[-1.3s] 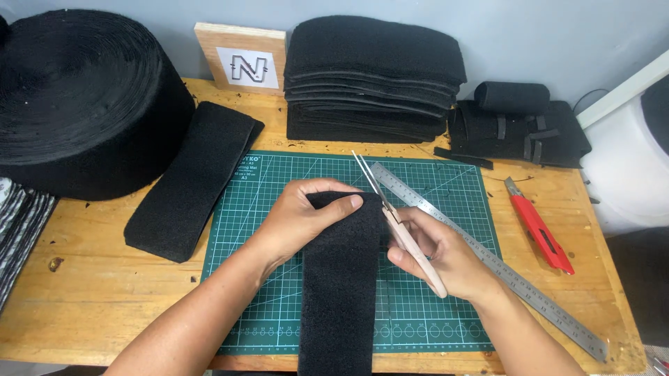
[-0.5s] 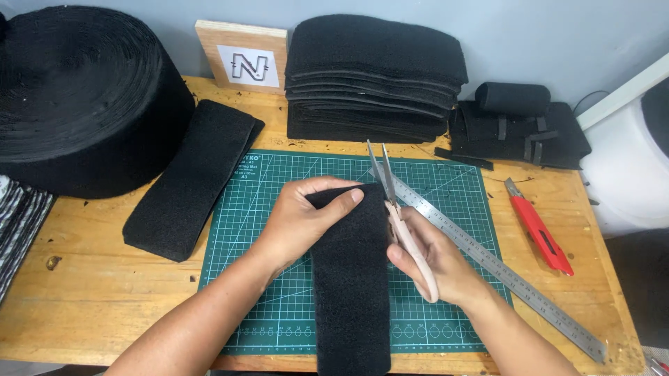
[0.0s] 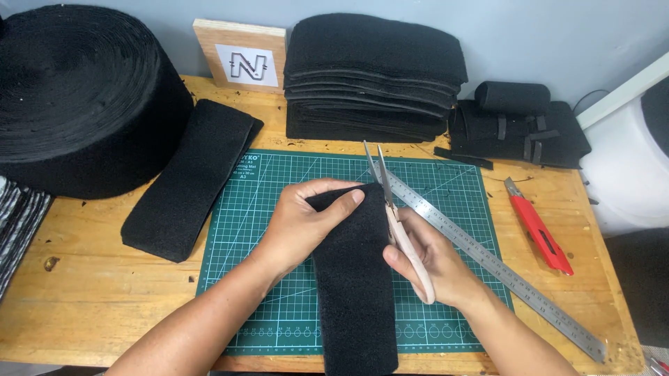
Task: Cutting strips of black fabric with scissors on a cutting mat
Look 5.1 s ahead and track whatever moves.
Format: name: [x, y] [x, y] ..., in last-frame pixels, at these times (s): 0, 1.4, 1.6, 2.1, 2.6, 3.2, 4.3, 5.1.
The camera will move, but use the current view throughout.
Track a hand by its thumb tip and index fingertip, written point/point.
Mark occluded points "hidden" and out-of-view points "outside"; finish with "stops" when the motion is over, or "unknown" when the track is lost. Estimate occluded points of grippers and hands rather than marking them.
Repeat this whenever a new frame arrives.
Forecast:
pale pink-handled scissors: [395, 220] [398, 222] [397, 222] [396, 222] [397, 221] [396, 223] [398, 225] [428, 202]
black fabric strip: [355, 279] [355, 283] [353, 283] [354, 282] [355, 283] [354, 282] [351, 284] [353, 293]
left hand: [362, 195]/[367, 185] [363, 199]/[369, 190] [364, 199]/[369, 189] [363, 199]/[368, 191] [362, 199]/[368, 190] [362, 200]/[368, 191] [362, 200]/[367, 192] [377, 222]/[386, 205]
right hand: [385, 247]/[379, 229] [384, 245]/[378, 227] [386, 246]/[380, 230] [385, 253]/[382, 235] [385, 252]/[387, 238] [385, 251]/[385, 235] [388, 256]/[387, 238] [396, 234]/[404, 197]

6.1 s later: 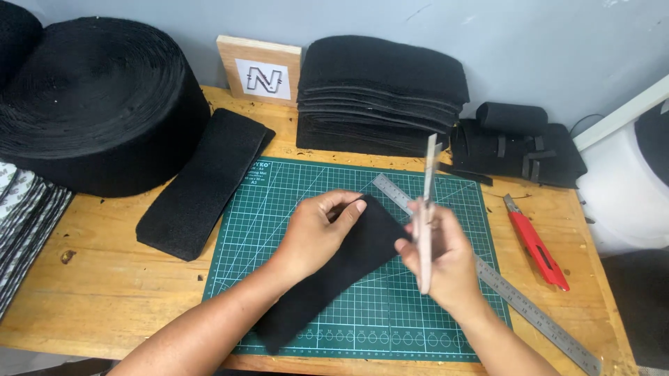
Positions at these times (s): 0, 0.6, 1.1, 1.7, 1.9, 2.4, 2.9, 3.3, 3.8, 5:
pale pink-handled scissors: [426, 214] [404, 229] [401, 230] [408, 230] [400, 236] [395, 242] [392, 242] stops
black fabric strip: [334, 274] [329, 279] [327, 285] [321, 290] [320, 293] [316, 294] [316, 293] [317, 294] [318, 293] [309, 289]
left hand: [364, 203]/[365, 199] [375, 218]/[374, 215] [378, 224]/[378, 216] [370, 212]/[366, 217] [373, 217]/[368, 218] [375, 221]/[370, 223] [376, 223]/[369, 225] [376, 223]/[368, 227] [376, 223]/[369, 226] [375, 229]/[371, 232]
right hand: [396, 247]/[414, 210] [385, 260]/[391, 221] [381, 259]/[389, 223] [391, 264]/[385, 222] [386, 275]/[385, 241] [382, 280]/[378, 237] [381, 279]/[378, 239] stops

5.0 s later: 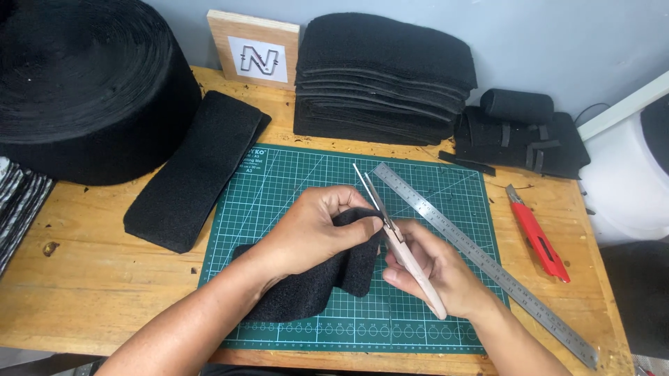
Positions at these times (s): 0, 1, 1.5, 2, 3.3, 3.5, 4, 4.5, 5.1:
pale pink-handled scissors: [396, 240] [395, 246] [395, 247] [401, 245] [397, 250] [397, 250] [396, 235] [438, 209] [468, 187]
black fabric strip: [310, 284] [299, 284] [298, 283] [296, 278] [295, 279] [296, 279] [299, 276] [335, 267] [368, 257]
left hand: [380, 222]/[375, 225] [373, 232]/[382, 231] [372, 234]/[376, 235] [374, 234]/[377, 233] [374, 236]/[373, 237] [374, 235]/[373, 236] [377, 231]/[370, 233] [385, 211]/[386, 195] [356, 199]/[359, 197]
right hand: [385, 277]/[380, 236] [388, 283]/[379, 243] [388, 282]/[380, 245] [400, 285]/[383, 242] [393, 289]/[380, 246] [393, 286]/[380, 246] [392, 276]/[388, 248] [405, 243]/[413, 203] [425, 215]/[448, 180]

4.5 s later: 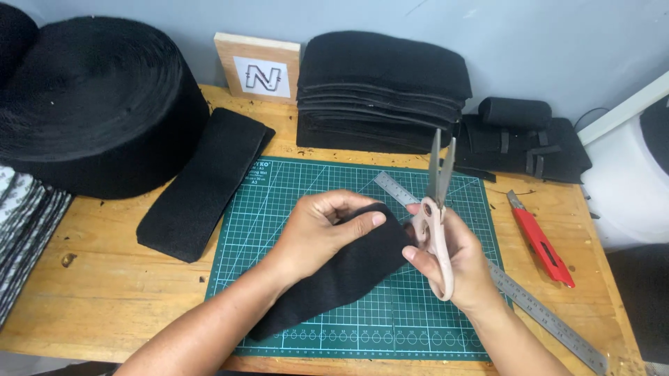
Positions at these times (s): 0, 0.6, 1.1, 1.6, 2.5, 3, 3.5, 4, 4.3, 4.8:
pale pink-handled scissors: [436, 216] [462, 193] [451, 185] [449, 185] [420, 214] [424, 232] stops
black fabric strip: [337, 274] [370, 264] [342, 212] [337, 206] [341, 214] [347, 231] [372, 281] [428, 178] [410, 171] [401, 167]
left hand: [383, 219]/[385, 203] [357, 207]/[360, 205] [323, 153]/[328, 147] [313, 149]/[320, 142] [316, 161]/[324, 159] [330, 171]/[342, 161] [373, 215]/[390, 200] [349, 182]/[347, 180] [330, 159]/[336, 154] [313, 149]/[314, 141]
right hand: [406, 249]/[413, 210] [425, 222]/[446, 188] [431, 210]/[455, 182] [429, 209]/[453, 179] [416, 241]/[436, 198] [435, 272]/[438, 221] [418, 230]/[416, 220] [493, 186]/[501, 180] [488, 186]/[487, 183] [478, 189]/[480, 180]

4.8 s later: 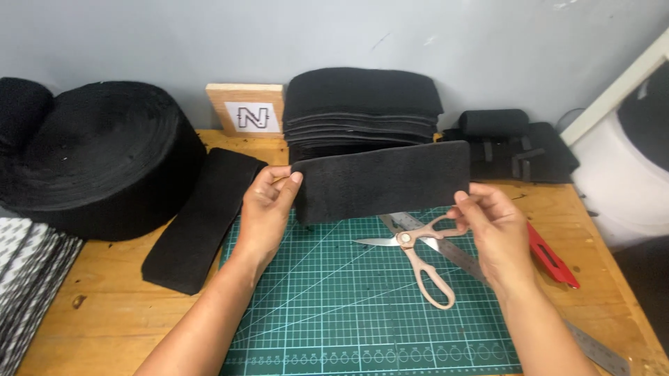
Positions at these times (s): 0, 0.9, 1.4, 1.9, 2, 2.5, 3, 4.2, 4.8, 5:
black fabric strip: [382, 183] [359, 183] [360, 183] [355, 194] [351, 197] [222, 212] [167, 216] [153, 203] stops
left hand: [298, 174]/[299, 168] [298, 176]/[299, 170] [300, 179]/[302, 172] [308, 183]/[304, 186] [303, 182]/[299, 186] [197, 228]/[194, 227] [138, 267]/[135, 275] [251, 217]/[230, 189] [287, 119]/[286, 101] [287, 115]/[287, 98]
right hand: [459, 197]/[460, 188] [461, 194]/[470, 190] [464, 195]/[473, 185] [459, 194]/[464, 185] [457, 196]/[463, 187] [357, 164]/[359, 145] [247, 156]/[239, 151] [314, 119]/[316, 102] [310, 111]/[318, 92] [306, 104]/[316, 95]

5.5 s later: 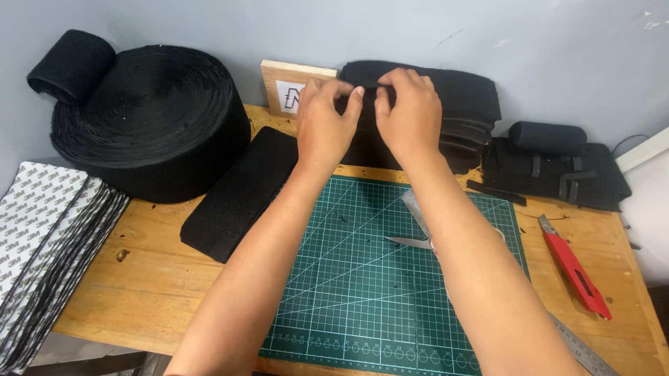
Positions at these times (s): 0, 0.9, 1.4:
black fabric strip: [426, 89] outside [394, 198]
left hand: [359, 91]/[353, 94] [392, 99]/[365, 70] [367, 174]/[371, 188]
right hand: [383, 91]/[382, 85] outside [415, 225]/[451, 164]

